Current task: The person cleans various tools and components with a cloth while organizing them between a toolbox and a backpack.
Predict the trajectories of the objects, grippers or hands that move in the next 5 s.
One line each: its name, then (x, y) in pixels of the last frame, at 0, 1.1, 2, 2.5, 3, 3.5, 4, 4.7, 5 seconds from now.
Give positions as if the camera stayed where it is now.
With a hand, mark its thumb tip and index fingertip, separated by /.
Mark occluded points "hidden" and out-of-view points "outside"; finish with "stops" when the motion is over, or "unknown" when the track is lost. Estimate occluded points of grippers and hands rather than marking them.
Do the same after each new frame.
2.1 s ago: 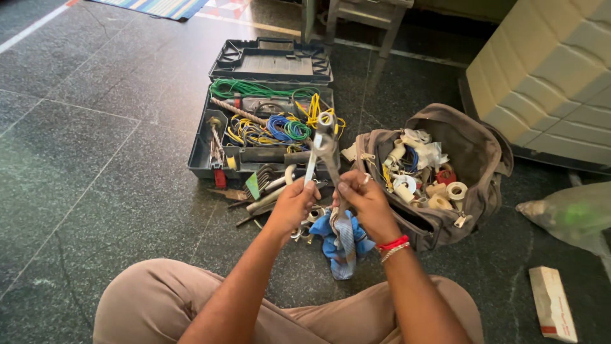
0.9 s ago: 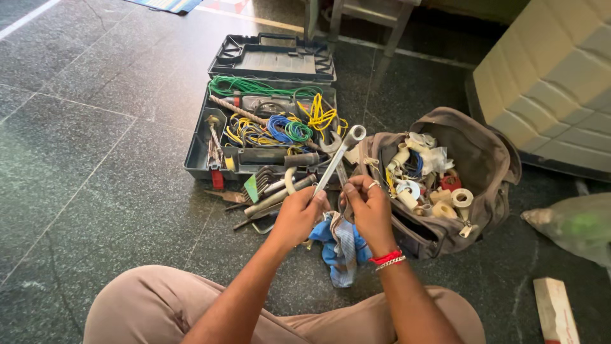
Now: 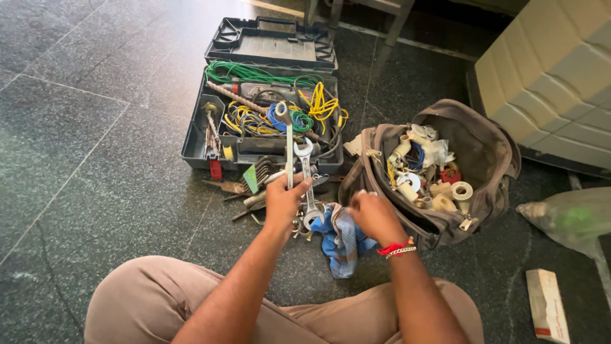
silver double-ended ring spanner: (289, 167) (320, 179) (321, 182) (337, 193) (326, 184) (325, 182) (320, 175) (282, 159) (276, 159)
silver open-ended wrench: (308, 185) (332, 205) (350, 195) (371, 200) (366, 180) (360, 178) (354, 157) (304, 182) (299, 182)
blue striped cloth: (342, 241) (350, 170) (367, 172) (383, 176) (380, 164) (359, 167) (344, 171) (319, 211) (335, 220)
left hand: (310, 180)/(310, 178) (336, 203)/(332, 202) (334, 199)/(333, 200) (346, 220)/(342, 216) (340, 206)/(339, 209) (340, 203)/(338, 205) (333, 194)/(331, 198) (302, 170)/(305, 176) (292, 165)/(299, 171)
right hand: (345, 211)/(355, 204) (382, 169)/(356, 158) (385, 167)/(387, 154) (406, 167)/(408, 156) (399, 165)/(381, 156) (382, 163)/(373, 153) (349, 177)/(345, 165) (324, 194)/(320, 192) (333, 219)/(323, 200)

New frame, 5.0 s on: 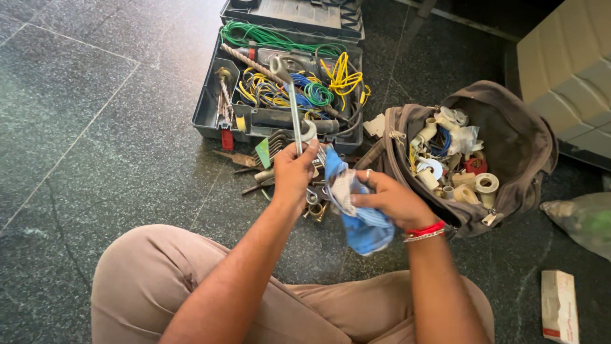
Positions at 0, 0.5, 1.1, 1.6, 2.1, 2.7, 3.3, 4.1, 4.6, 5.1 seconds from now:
silver double-ended ring spanner: (298, 134) (267, 132) (282, 137) (278, 136) (300, 149) (311, 158) (328, 153) (360, 177) (357, 175) (371, 197)
silver open-ended wrench: (323, 161) (308, 156) (321, 164) (311, 164) (321, 174) (324, 183) (342, 191) stops
blue striped cloth: (355, 204) (327, 204) (353, 213) (361, 200) (336, 199) (337, 202) (368, 170) (395, 170) (394, 166) (397, 173)
left hand: (315, 142)/(321, 150) (287, 132)/(294, 138) (302, 139)/(307, 148) (297, 139)/(300, 147) (319, 157)/(319, 161) (325, 161)/(322, 170) (320, 155)/(330, 173) (348, 179)/(341, 192) (348, 180)/(341, 200) (367, 197)/(358, 221)
right hand: (353, 202)/(342, 182) (343, 197)/(329, 179) (354, 194)/(344, 183) (355, 188)/(350, 174) (332, 198)/(329, 186) (333, 196)/(334, 187) (378, 156)/(380, 144) (413, 154)/(414, 140) (421, 152)/(410, 146) (434, 147)/(419, 142)

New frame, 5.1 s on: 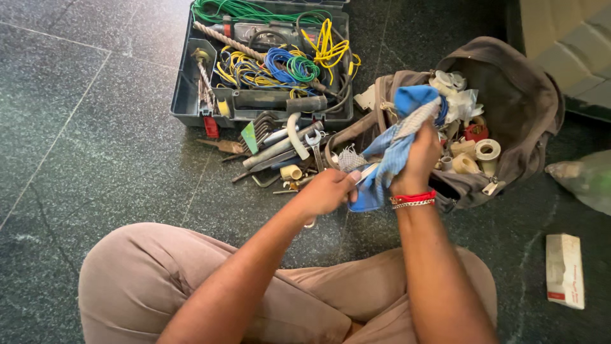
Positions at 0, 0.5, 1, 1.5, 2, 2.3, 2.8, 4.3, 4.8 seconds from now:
silver double-ended ring spanner: (365, 174) (343, 164) (343, 143) (366, 128) (317, 150) (284, 140) (302, 131) (294, 123) (337, 133)
blue striped cloth: (391, 145) (356, 143) (357, 138) (366, 133) (333, 177) (320, 177) (346, 157) (342, 163) (391, 120)
left hand: (360, 174)/(352, 200) (340, 164)/(340, 175) (338, 150)/(341, 173) (339, 149)/(329, 143) (319, 122)/(324, 113) (258, 96)/(269, 97) (277, 114)/(275, 103) (312, 131)/(314, 127) (340, 154)/(348, 141)
right hand: (428, 114)/(413, 110) (365, 138)/(357, 122) (369, 138)/(367, 121) (364, 137)/(357, 128) (324, 164)/(314, 164) (322, 184)/(311, 171) (348, 149)/(337, 142) (355, 159)/(348, 145) (398, 126)/(392, 109)

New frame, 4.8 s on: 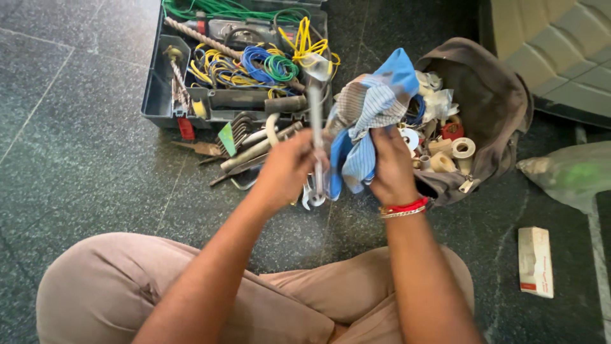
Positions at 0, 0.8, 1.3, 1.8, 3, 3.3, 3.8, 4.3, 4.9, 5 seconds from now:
silver double-ended ring spanner: (317, 134) (343, 147) (368, 143) (359, 140) (315, 86) (355, 107) (361, 110) (378, 133) (304, 135) (286, 130)
blue striped cloth: (370, 119) (378, 129) (400, 129) (383, 128) (488, 100) (372, 104) (311, 136) (413, 104) (310, 146) (311, 151)
left hand: (320, 155)/(329, 142) (323, 173)/(329, 159) (339, 169)/(331, 177) (335, 156)/(328, 191) (288, 125)/(295, 161) (315, 144)/(317, 181) (312, 139)/(319, 167) (298, 127)/(309, 143) (276, 127)/(286, 122) (260, 116)/(267, 113)
right hand: (377, 126)/(371, 108) (393, 125)/(384, 108) (432, 116)/(421, 104) (386, 132)/(377, 121) (480, 109)/(485, 99) (407, 112)/(385, 109) (331, 160)/(327, 141) (424, 118)/(433, 95) (336, 163)/(341, 120) (336, 181)/(328, 146)

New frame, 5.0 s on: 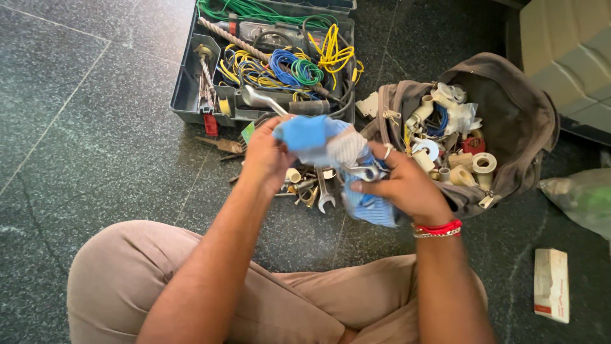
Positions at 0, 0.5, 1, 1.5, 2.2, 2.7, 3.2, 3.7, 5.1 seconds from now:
silver double-ended ring spanner: (313, 136) (340, 177) (332, 178) (353, 204) (347, 196) (340, 168) (343, 155) (304, 135) (320, 120)
blue striped cloth: (336, 158) (343, 125) (340, 155) (444, 131) (452, 119) (419, 124) (398, 134) (365, 214) (382, 178)
left hand: (288, 121)/(295, 118) (341, 155)/(339, 163) (318, 144)/(325, 141) (367, 179)/(361, 191) (351, 160)/(354, 171) (329, 138)/(338, 145) (339, 143)/(345, 149) (289, 119)/(302, 124) (311, 128)/(315, 111)
right hand: (359, 189)/(352, 154) (368, 150)/(373, 136) (366, 178)/(354, 163) (486, 131)/(494, 106) (476, 123)/(475, 109) (444, 128)/(445, 112) (422, 133)/(425, 112) (401, 192)/(364, 182) (414, 142)/(400, 138)

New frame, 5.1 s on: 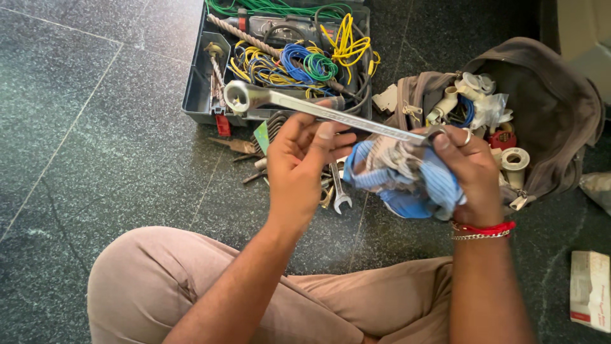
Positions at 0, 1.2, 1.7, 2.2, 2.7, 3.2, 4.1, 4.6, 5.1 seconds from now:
silver double-ended ring spanner: (336, 117) (336, 121) (337, 125) (341, 123) (344, 124) (353, 123) (354, 137) (315, 126) (374, 168)
blue striped cloth: (403, 177) (408, 148) (406, 147) (405, 143) (410, 144) (412, 144) (416, 181) (396, 204) (388, 187)
left hand: (327, 127)/(331, 108) (321, 124)/(331, 108) (333, 131)/(343, 113) (329, 128)/(338, 109) (335, 129)/(346, 112) (329, 124)/(343, 109) (334, 132)/(344, 139) (318, 115)/(331, 118) (373, 173)/(367, 182)
right hand: (439, 138)/(423, 134) (417, 140)/(424, 105) (412, 141)/(423, 109) (417, 139)/(429, 112) (419, 136)/(433, 110) (431, 138)/(442, 122) (483, 133)/(449, 153) (388, 183)/(376, 174) (396, 148)/(393, 144)

